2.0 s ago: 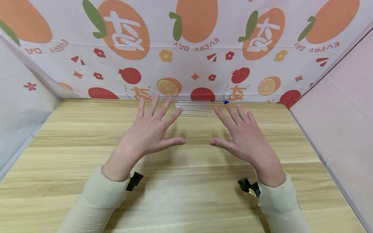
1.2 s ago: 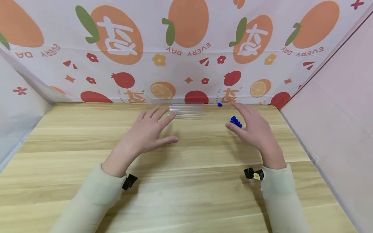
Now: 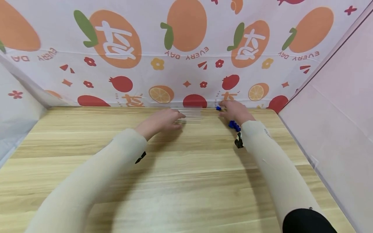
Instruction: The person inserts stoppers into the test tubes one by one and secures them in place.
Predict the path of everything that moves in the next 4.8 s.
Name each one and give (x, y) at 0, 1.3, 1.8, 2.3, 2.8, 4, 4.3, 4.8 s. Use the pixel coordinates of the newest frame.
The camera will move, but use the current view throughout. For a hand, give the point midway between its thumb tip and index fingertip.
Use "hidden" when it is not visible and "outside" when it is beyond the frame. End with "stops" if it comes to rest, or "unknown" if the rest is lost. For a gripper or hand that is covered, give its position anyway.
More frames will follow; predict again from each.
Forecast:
clear test tube: (188, 122) (187, 126) (189, 127) (187, 138) (186, 139) (190, 142) (191, 141) (195, 142)
blue stopper: (219, 108) (214, 110) (210, 107) (217, 112) (212, 114) (206, 117) stops
left hand: (174, 122) (174, 124) (176, 130) (177, 139) (176, 139) (181, 142) (181, 143) (186, 144)
right hand: (209, 109) (205, 113) (199, 108) (206, 109) (203, 113) (197, 116) stops

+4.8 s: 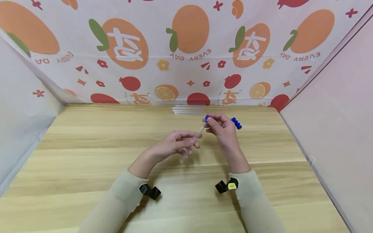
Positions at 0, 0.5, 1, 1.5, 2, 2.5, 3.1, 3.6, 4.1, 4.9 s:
clear test tube: (195, 140) (190, 137) (189, 139) (187, 141) (186, 142) (185, 143) (185, 144) (186, 150) stops
blue stopper: (207, 118) (205, 119) (204, 121) (202, 122) (202, 123) (201, 124) (200, 124) (201, 130) stops
right hand: (198, 117) (198, 117) (197, 120) (195, 122) (194, 122) (193, 123) (192, 123) (193, 129) stops

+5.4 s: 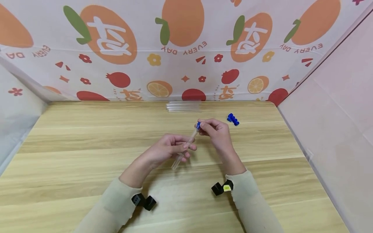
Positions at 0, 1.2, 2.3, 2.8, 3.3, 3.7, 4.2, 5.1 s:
clear test tube: (186, 148) (180, 144) (173, 155) (172, 156) (174, 159) (170, 158) stops
blue stopper: (199, 126) (185, 121) (174, 132) (173, 134) stops
left hand: (183, 145) (173, 137) (162, 141) (160, 141) (160, 144) (158, 141) (156, 138) (160, 115)
right hand: (190, 122) (178, 131) (166, 142) (166, 144) (167, 147) (166, 145) (170, 141) (214, 120)

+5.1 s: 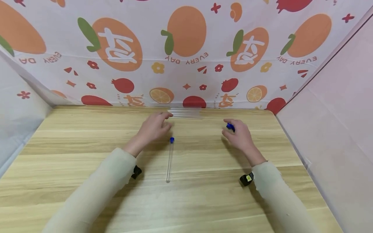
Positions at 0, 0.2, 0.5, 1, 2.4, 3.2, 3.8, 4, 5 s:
clear test tube: (186, 118) (186, 118) (186, 118) (186, 118) (186, 123) (182, 119) (182, 128) (184, 129) (193, 149)
blue stopper: (229, 126) (229, 126) (229, 126) (229, 126) (232, 127) (228, 121) (217, 119) (212, 122) (214, 126)
left hand: (162, 120) (163, 118) (164, 117) (170, 119) (170, 122) (163, 124) (169, 132) (171, 134) (182, 153)
right hand: (214, 125) (217, 124) (218, 124) (219, 126) (220, 127) (217, 120) (206, 118) (201, 119) (206, 122)

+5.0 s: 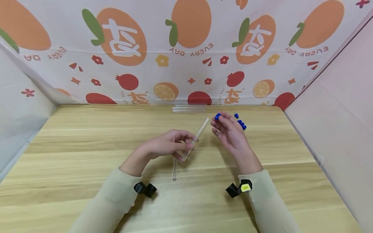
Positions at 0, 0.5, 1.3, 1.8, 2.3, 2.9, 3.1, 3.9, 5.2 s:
clear test tube: (195, 139) (197, 139) (199, 141) (199, 140) (197, 139) (198, 146) (198, 146) stops
blue stopper: (217, 116) (214, 118) (214, 118) (214, 119) (212, 119) (211, 125) (211, 126) (210, 127) (210, 123)
left hand: (185, 145) (187, 146) (190, 144) (193, 143) (192, 141) (193, 147) (194, 148) (194, 147) (197, 148)
right hand: (210, 114) (207, 116) (207, 117) (206, 118) (205, 117) (204, 123) (204, 124) (203, 125) (202, 121)

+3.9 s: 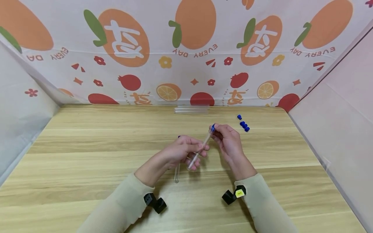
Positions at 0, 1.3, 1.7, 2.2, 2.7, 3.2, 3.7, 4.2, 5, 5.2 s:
clear test tube: (200, 149) (203, 150) (206, 148) (206, 152) (206, 150) (198, 144) (195, 144) (195, 150) (195, 159) (195, 160)
blue stopper: (213, 128) (213, 125) (215, 123) (212, 125) (211, 123) (203, 117) (197, 118) (195, 126) (193, 136) (193, 137)
left hand: (197, 149) (199, 150) (200, 148) (203, 151) (202, 150) (193, 139) (187, 137) (185, 143) (185, 154) (185, 155)
right hand: (206, 126) (205, 123) (206, 120) (204, 123) (202, 121) (201, 121) (191, 129) (188, 135) (186, 144) (186, 144)

